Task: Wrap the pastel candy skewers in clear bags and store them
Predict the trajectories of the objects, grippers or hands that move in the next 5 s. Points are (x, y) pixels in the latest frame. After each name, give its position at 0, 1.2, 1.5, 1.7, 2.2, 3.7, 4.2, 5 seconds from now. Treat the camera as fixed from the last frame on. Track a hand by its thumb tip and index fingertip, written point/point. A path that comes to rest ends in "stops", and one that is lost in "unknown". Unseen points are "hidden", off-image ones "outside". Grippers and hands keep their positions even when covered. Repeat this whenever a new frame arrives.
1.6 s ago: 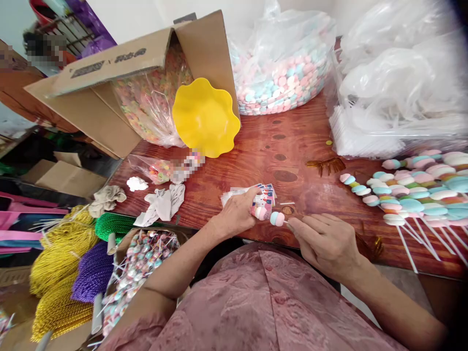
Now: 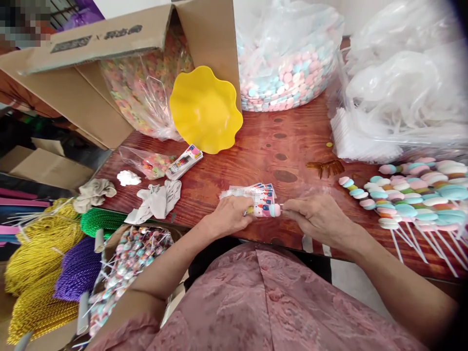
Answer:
pastel candy skewer: (262, 210) (270, 221) (263, 204) (265, 204) (268, 215) hidden hidden (269, 220)
clear printed candy bag: (256, 210) (271, 222) (264, 205) (265, 203) (268, 215) hidden hidden (269, 220)
left hand: (253, 216)/(252, 213) (282, 211)/(275, 217) (267, 191)/(264, 198) (272, 194)/(272, 201) (270, 206)/(276, 212) (273, 224)/(267, 231) (284, 235)/(277, 242) (287, 215)/(283, 216)
right hand: (286, 210)/(286, 216) (281, 204)/(271, 204) (281, 198)/(284, 176) (270, 208)/(270, 207) (274, 205)/(271, 204) (283, 221)/(275, 217) (296, 230)/(292, 234) (360, 215)/(351, 218)

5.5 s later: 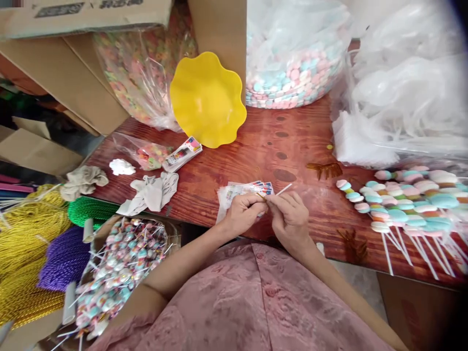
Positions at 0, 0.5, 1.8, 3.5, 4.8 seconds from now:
pastel candy skewer: (259, 211) (256, 210) (257, 224) hidden hidden
clear printed candy bag: (259, 211) (256, 210) (255, 222) hidden hidden
gold twist tie: (263, 196) (263, 201) (273, 237) hidden hidden
left hand: (267, 205)/(262, 215) (266, 199)/(260, 210) (260, 227)/(256, 225) (184, 250)/(186, 253) (247, 199)/(249, 201)
right hand: (273, 203)/(262, 201) (268, 209)/(270, 199) (279, 234)/(276, 239) unknown

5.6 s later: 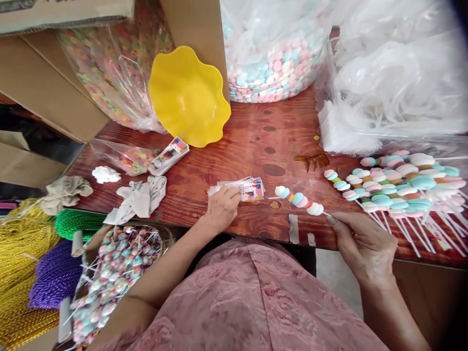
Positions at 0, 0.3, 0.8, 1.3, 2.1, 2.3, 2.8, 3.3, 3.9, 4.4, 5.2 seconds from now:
pastel candy skewer: (299, 200) (288, 205) (268, 194) (264, 200) (254, 199) (255, 197) (251, 201) (252, 204) (258, 209) (251, 198) (258, 222)
clear printed candy bag: (241, 191) (241, 190) (235, 190) (234, 194) (235, 195) (236, 195) (240, 199) (245, 203) (258, 209) (254, 195) (258, 220)
left hand: (235, 198)/(236, 200) (232, 198)/(232, 204) (234, 198)/(230, 202) (236, 200)/(232, 204) (235, 200)/(235, 206) (235, 202)/(236, 207) (237, 201)/(245, 190) (250, 207)/(244, 202) (273, 226)/(269, 214) (261, 189)/(255, 195) (268, 198)/(263, 207)
right hand: (327, 220)/(325, 219) (319, 221)/(315, 219) (300, 200)/(296, 201) (301, 202)/(294, 203) (291, 203)/(281, 202) (293, 201)/(282, 200) (285, 205)/(277, 206) (287, 207)/(281, 210) (273, 203)/(274, 206) (278, 188)/(281, 169) (282, 185)/(275, 181)

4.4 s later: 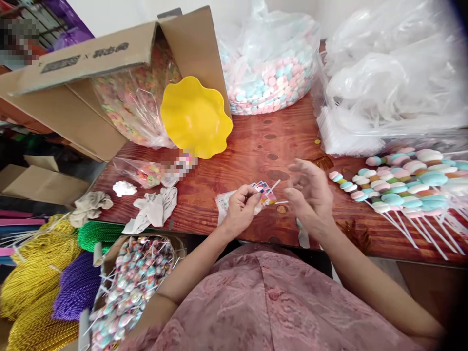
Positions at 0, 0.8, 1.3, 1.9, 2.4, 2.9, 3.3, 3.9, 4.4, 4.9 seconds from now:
pastel candy skewer: (257, 203) (265, 225) hidden hidden (275, 231) (263, 226) (263, 216) (262, 221) stops
clear printed candy bag: (260, 200) (265, 223) hidden hidden (275, 231) (263, 226) (263, 216) (262, 221) stops
bunch of gold twist ties: (356, 235) (356, 235) (356, 235) (356, 235) (358, 234) (308, 190) stops
gold twist tie: hidden hidden hidden hidden hidden hidden hidden (321, 200) (302, 205) (267, 207)
left hand: (265, 194)/(261, 200) (273, 202)/(270, 211) (278, 228)/(269, 235) (283, 236)/(273, 243) (280, 231)/(273, 243) (269, 223)/(264, 237) (269, 216)/(265, 229) (277, 213)/(267, 223) (275, 210)/(263, 220) (274, 216)/(267, 226)
right hand: (282, 191)/(282, 173) (286, 189)/(278, 185) (280, 222)/(283, 228) (295, 234)/(289, 235) (361, 241)/(362, 228) (332, 188)/(326, 190) (313, 207)/(310, 207) (327, 204)/(324, 194) (306, 206)/(302, 209) (279, 214)/(262, 207)

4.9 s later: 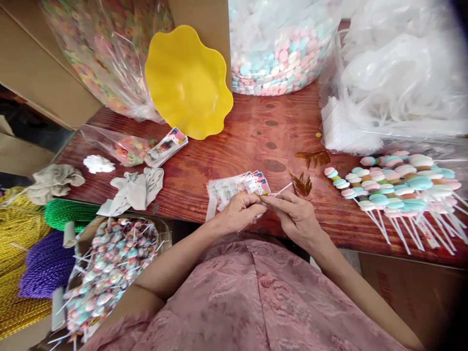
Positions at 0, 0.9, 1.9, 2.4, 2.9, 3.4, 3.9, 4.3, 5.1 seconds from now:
pastel candy skewer: (254, 212) (257, 209) (239, 242) (251, 202) (254, 187) (200, 230) hidden hidden hidden
clear printed candy bag: (254, 212) (257, 209) (239, 242) (249, 203) (254, 187) (200, 230) hidden hidden hidden
gold twist tie: (262, 198) (269, 202) (272, 236) (265, 216) hidden hidden hidden hidden hidden
pastel candy skewer: (347, 190) (347, 190) (347, 190) (347, 190) (347, 190) (347, 190) (347, 190) (347, 190) (329, 189)
left hand: (267, 208)/(259, 217) (265, 198)/(254, 213) (272, 260)/(263, 258) (264, 209)/(257, 207) (275, 196)/(271, 154) (204, 229)/(209, 228) (191, 229)/(194, 227) (254, 192)/(255, 193) (244, 194)/(245, 197)
right hand: (274, 206)/(257, 198) (271, 210)/(273, 205) (281, 253)/(266, 255) (273, 215)/(273, 219) (270, 198)/(265, 205) (209, 240)/(214, 244) (284, 208)/(277, 208) (369, 211)/(366, 209) (354, 211)/(354, 206)

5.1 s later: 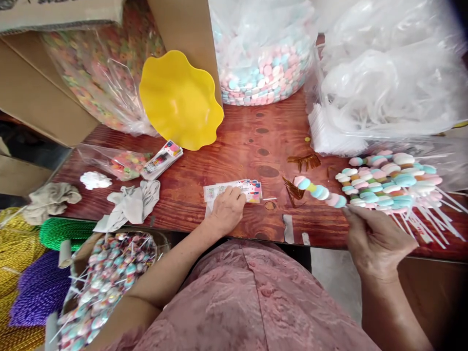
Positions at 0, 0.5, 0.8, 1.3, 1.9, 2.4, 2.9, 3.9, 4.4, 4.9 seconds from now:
pastel candy skewer: (320, 192) (287, 195) (283, 197) (273, 201) (276, 199) (273, 201) (267, 199) (258, 201) (253, 201) (259, 201)
clear printed candy bag: (235, 193) (235, 191) (234, 191) (235, 194) (236, 193) (237, 195) (236, 195) (241, 200) (242, 198) (247, 203)
left hand: (239, 202)/(241, 204) (243, 197)/(241, 200) (242, 198)/(240, 201) (243, 199)/(242, 201) (243, 199)/(241, 200) (238, 201)/(243, 204) (239, 201)/(244, 204) (241, 204)/(248, 192) (242, 199)/(245, 198) (259, 214)/(253, 208)
right hand: (345, 212)/(345, 207) (313, 209)/(311, 208) (308, 211)/(305, 210) (303, 210)/(299, 210) (306, 212)/(302, 211) (305, 203)/(300, 204) (301, 203)/(296, 203) unknown

